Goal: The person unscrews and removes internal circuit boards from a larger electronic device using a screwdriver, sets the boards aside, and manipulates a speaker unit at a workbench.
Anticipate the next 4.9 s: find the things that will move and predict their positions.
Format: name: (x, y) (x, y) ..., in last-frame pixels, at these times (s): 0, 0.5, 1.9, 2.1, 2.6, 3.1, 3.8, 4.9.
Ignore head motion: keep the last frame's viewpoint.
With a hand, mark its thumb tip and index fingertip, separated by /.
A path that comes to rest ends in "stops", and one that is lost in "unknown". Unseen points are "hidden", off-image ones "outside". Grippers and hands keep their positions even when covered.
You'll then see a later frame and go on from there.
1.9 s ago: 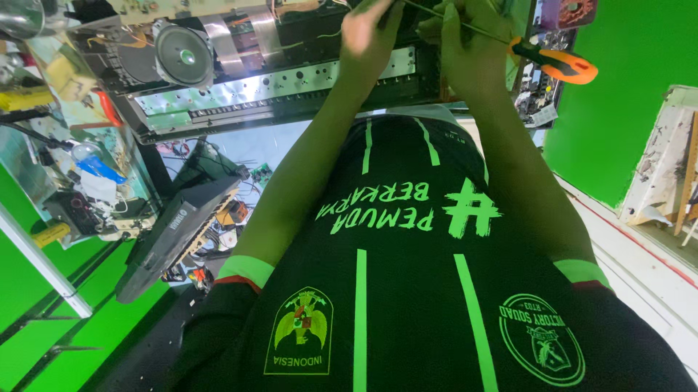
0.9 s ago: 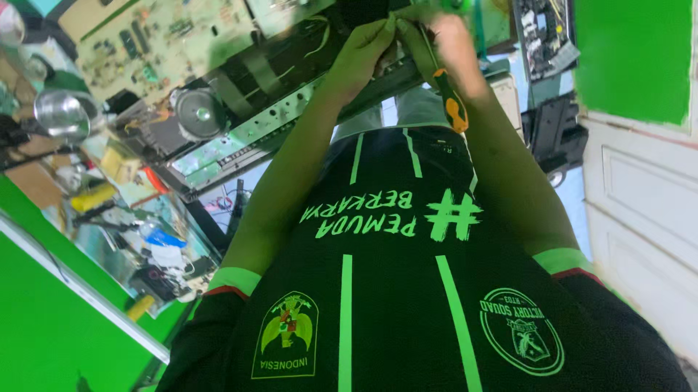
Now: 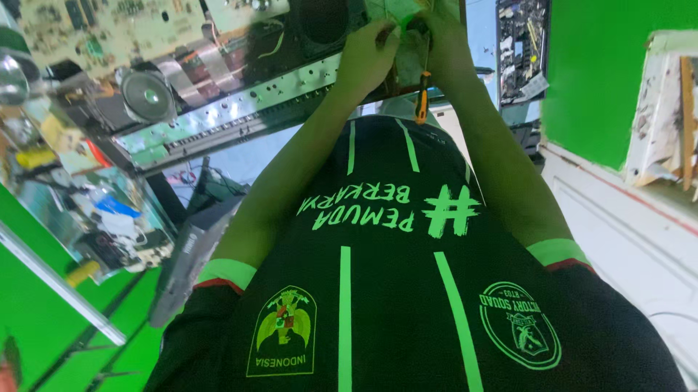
orange and black screwdriver: (423, 87) (394, 97) hidden hidden (209, 72) stops
green solder spool: (411, 24) hidden (436, 15) (436, 15) (436, 15) (436, 15) (436, 15) hidden
left hand: (400, 29)/(397, 20) (402, 72)/(395, 77) (256, 29)/(250, 14) outside outside outside outside outside
right hand: (411, 35)/(414, 21) (397, 26)/(395, 6) (340, 10)/outside outside outside outside outside outside

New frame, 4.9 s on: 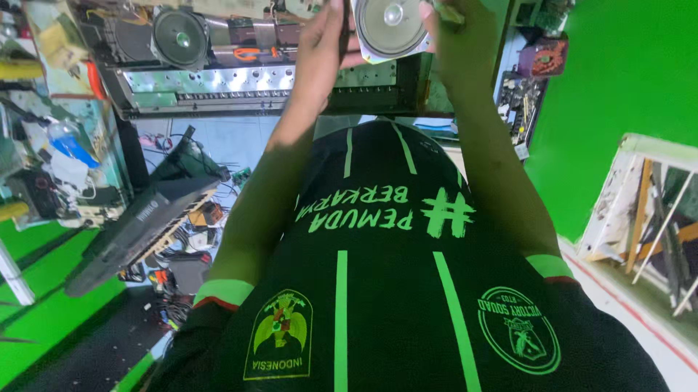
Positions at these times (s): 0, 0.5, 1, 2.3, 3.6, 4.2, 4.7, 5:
round speaker with metal frame: (393, 16) (384, 41) (385, 58) (396, 61) (383, 43) (385, 44) (385, 53) (386, 40)
small teal brush: hidden hidden hidden hidden (395, 31) (401, 47) (410, 45) (415, 44)
left hand: (340, 18)/(358, 7) (366, 65)/(368, 69) (367, 76)/(369, 78) (374, 52)/(366, 47) (356, 37)/(365, 31) (356, 39)/(365, 33) (359, 44)/(367, 47) (360, 40)/(369, 34)
right hand: (426, 16)/outside (418, 33)/(431, 24) (418, 52)/(423, 45) (437, 74)/(440, 71) (416, 54)/(409, 41) (419, 77)/(403, 57) (432, 82)/(422, 59) (435, 82)/(431, 65)

